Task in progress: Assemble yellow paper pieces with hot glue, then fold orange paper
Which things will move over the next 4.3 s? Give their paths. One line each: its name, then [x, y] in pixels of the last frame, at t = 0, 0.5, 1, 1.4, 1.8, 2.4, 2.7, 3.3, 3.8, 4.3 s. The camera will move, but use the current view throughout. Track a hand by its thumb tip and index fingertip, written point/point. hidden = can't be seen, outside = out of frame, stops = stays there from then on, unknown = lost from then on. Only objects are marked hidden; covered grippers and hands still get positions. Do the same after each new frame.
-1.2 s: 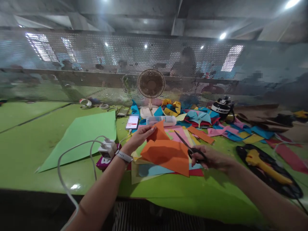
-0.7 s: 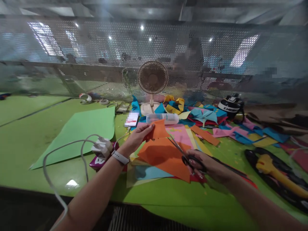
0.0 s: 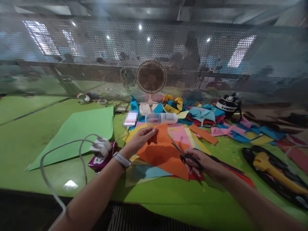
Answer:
left hand: [158, 130]/[155, 138] [159, 130]/[156, 138] [159, 130]/[156, 138] [158, 130]/[156, 138] [159, 130]/[156, 138] [159, 130]/[156, 138] [159, 130]/[156, 138] [159, 131]/[156, 138] [161, 132]/[158, 139] [161, 135]/[159, 141]

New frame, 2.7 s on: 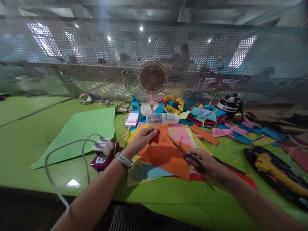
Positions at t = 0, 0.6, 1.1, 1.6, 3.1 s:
left hand: [161, 130]/[158, 138] [161, 131]/[158, 138] [162, 133]/[160, 140] [163, 135]/[160, 141] [166, 138]/[163, 146]

